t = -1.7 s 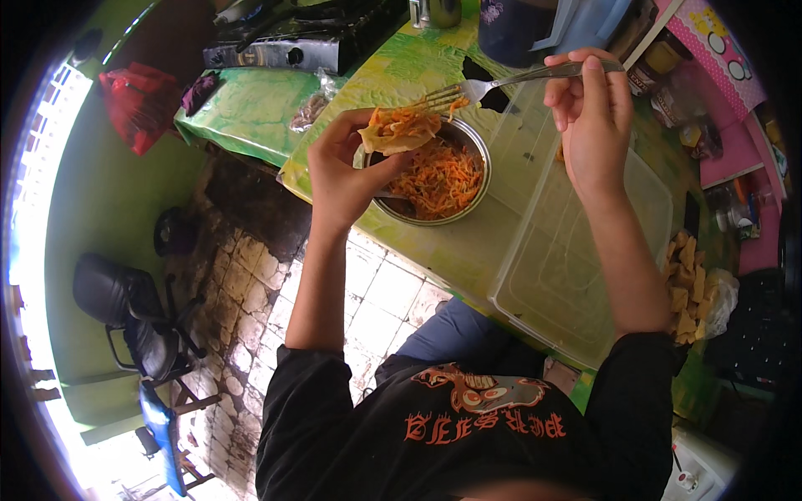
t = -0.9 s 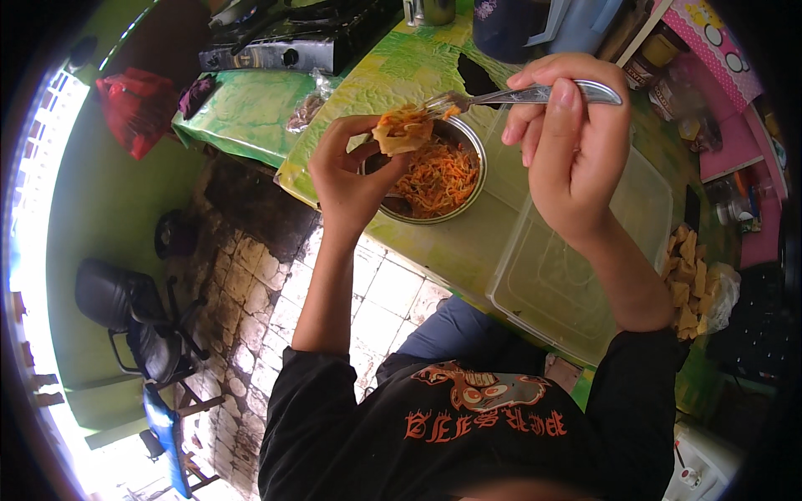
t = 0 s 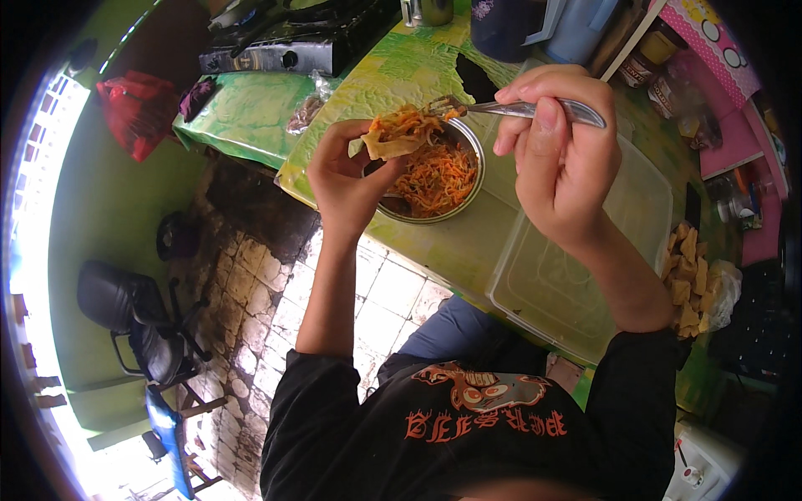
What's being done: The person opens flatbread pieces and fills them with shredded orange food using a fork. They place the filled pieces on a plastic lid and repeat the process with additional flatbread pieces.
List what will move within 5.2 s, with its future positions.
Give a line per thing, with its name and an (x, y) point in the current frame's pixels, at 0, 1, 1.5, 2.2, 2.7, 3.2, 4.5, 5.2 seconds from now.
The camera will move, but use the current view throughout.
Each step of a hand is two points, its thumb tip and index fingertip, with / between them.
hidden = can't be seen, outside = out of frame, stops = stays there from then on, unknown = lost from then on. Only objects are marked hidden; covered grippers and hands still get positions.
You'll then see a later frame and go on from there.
metal fork: (501, 108) (487, 98) (486, 112) (497, 93) (509, 107) (505, 95) (497, 98) (537, 87)
golden fried flatbread piece: (397, 134) (391, 143) (390, 141) (397, 139) (399, 140) (404, 140) (421, 151) (400, 141)
left hand: (401, 157)/(378, 125) (397, 162)/(376, 124) (401, 157)/(383, 125) (406, 159)/(388, 123) (405, 161)/(384, 124) (411, 164)/(385, 122) (424, 179)/(404, 132) (406, 166)/(392, 123)
right hand: (544, 103)/(527, 88) (566, 72)/(544, 70) (560, 102)/(534, 94) (582, 76)/(560, 69) (604, 93)/(578, 81) (588, 77)/(567, 70) (587, 74)/(562, 66) (639, 83)/(614, 68)

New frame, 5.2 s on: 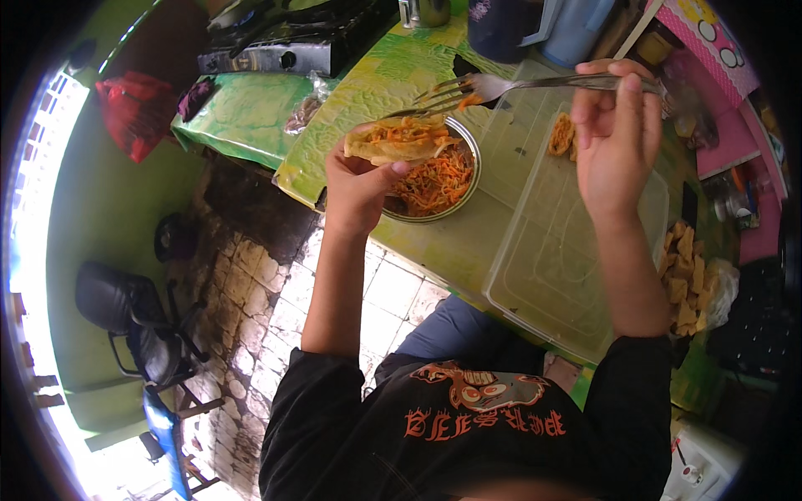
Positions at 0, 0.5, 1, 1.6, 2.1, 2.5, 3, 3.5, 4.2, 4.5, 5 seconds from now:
metal fork: (529, 84) (524, 106) (521, 101) (494, 93) (543, 68) (502, 137) (507, 165) (507, 165) (507, 165) (475, 154) (543, 87)
golden fried flatbread piece: (397, 140) (394, 140) (395, 140) (406, 145) (402, 137) (385, 134) (372, 135) (397, 139) (406, 156) (414, 166) (399, 160)
left hand: (402, 165)/(389, 122) (389, 163)/(392, 117) (393, 164)/(393, 117) (413, 173)/(396, 123) (412, 163)/(390, 127) (388, 154)/(368, 112) (354, 152)/(407, 101) (382, 166)/(431, 103) (412, 180)/(389, 141) (418, 196)/(396, 148) (410, 185)/(383, 143)
right hand: (632, 81)/(607, 67) (613, 80)/(587, 72) (607, 71)/(579, 62) (584, 64)/(560, 58) (639, 75)/(618, 58) (528, 110)/(519, 109) (536, 137)/(536, 114) (504, 201)/(464, 178) (495, 122)/(486, 100) (458, 96)/(455, 110) (569, 50)/(546, 57)

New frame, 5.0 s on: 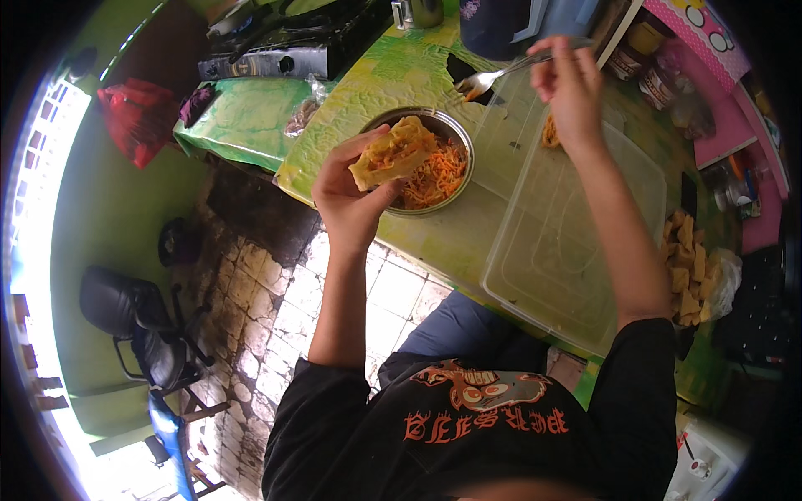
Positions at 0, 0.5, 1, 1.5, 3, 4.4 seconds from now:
metal fork: (514, 66) (518, 87) (534, 110) (527, 144) (532, 98) (513, 108)
golden fried flatbread piece: (392, 153) (407, 151) (412, 150) (411, 149) (410, 151) (416, 146)
left hand: (403, 177)/(376, 138) (413, 172)/(392, 134) (421, 172)/(400, 132) (423, 170)/(400, 134) (421, 178)/(400, 130) (426, 169)/(408, 127)
right hand: (553, 40)/(532, 49) (594, 57)/(561, 53) (582, 92)/(546, 87) (556, 137)/(526, 130) (584, 63)/(555, 63) (579, 81)/(555, 82)

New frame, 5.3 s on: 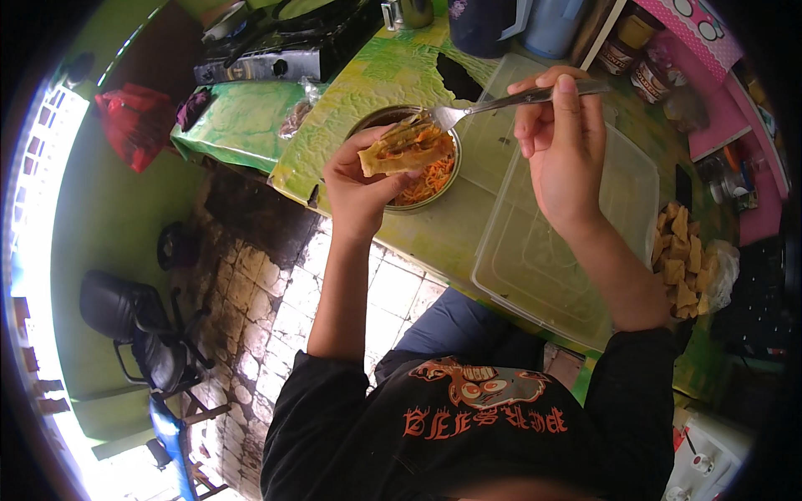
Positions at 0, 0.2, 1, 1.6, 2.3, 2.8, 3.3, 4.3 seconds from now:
metal fork: (486, 106) (483, 115) (469, 132) (450, 131) stops
golden fried flatbread piece: (403, 149) (400, 148) (391, 156) (503, 213) (624, 265) (624, 209) (587, 148) (585, 148)
left hand: (413, 173)/(390, 130) (415, 171)/(390, 130) (392, 176)/(371, 140) (491, 232)/(473, 162) (549, 258)/(552, 189) (461, 240)/(448, 202) (456, 256)/(443, 228) (451, 252)/(439, 221)
right hand: (568, 80)/(543, 80) (561, 93)/(535, 93) (495, 105)/(489, 111) (515, 237)/(510, 168) (615, 281)/(635, 236) (630, 226)/(623, 184) (581, 151)/(608, 142) (607, 182)/(607, 176)

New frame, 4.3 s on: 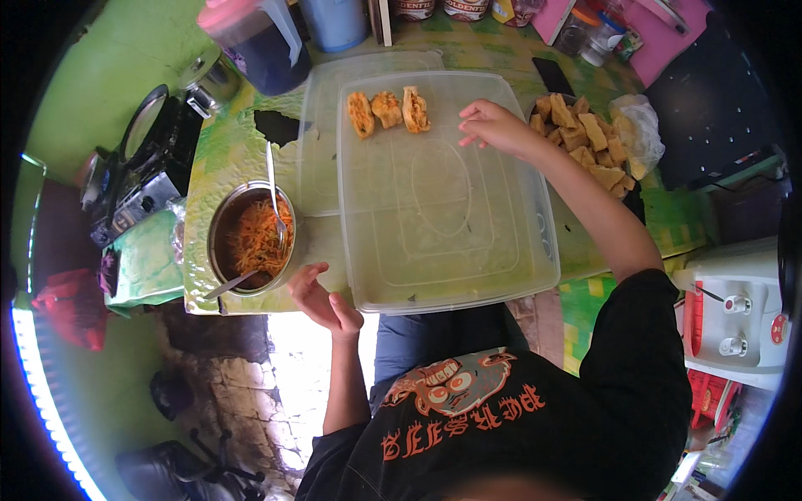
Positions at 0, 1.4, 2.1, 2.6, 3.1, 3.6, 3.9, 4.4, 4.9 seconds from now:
golden fried flatbread piece: hidden (549, 153) (541, 148) (551, 142) (520, 263) (510, 285) stops
left hand: (332, 295)/(313, 271) (326, 350)/(295, 322) (251, 333)/(243, 334) (253, 352)/(233, 352) (492, 309)/(478, 234) (506, 314)/(506, 246) (502, 316)/(499, 253) (506, 310)/(503, 256) (505, 308)/(510, 253)
right hand: (459, 125)/(460, 118) (607, 220)/(617, 203) (547, 155)/(548, 137) (550, 140)/(557, 138) (518, 263)/(515, 236) (515, 284)/(511, 263) (515, 284)/(508, 262) stops

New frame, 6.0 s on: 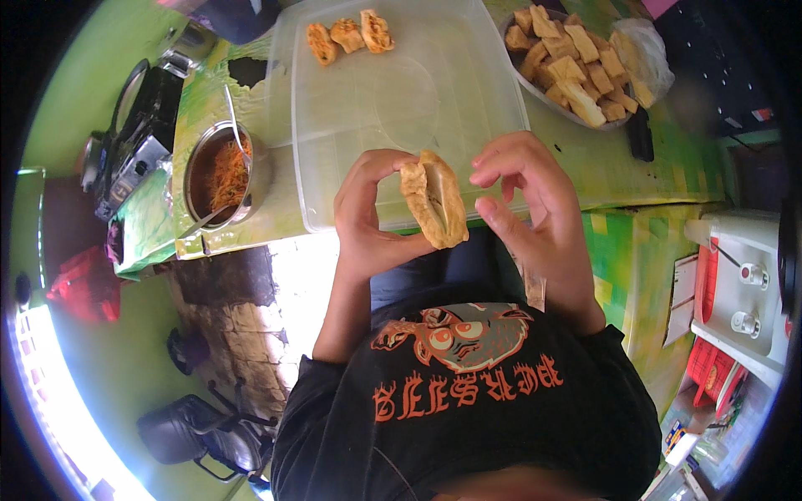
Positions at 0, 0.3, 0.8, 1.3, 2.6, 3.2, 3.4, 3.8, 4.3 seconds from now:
metal fork: (236, 128) (236, 128) (236, 128) (237, 136) (202, 134) (217, 139) (202, 131) (194, 160) (206, 157)
golden fried flatbread piece: (434, 199) (389, 187) (279, 217) (190, 250) (190, 246) (192, 244) (192, 245) (192, 245) hidden
left hand: (449, 227)/(410, 161) (415, 209)/(364, 160) (311, 236)/(250, 200) (214, 252)/(168, 249) (209, 246)/(165, 246) stops
right hand: (474, 210)/(479, 177) (400, 241)/(390, 192) (316, 184)/(287, 166) (240, 84)/(247, 100) (202, 93)/(217, 107) (218, 91)/(229, 111) (207, 85)/(218, 103) (194, 130)/(205, 144) (206, 119)/(214, 137)

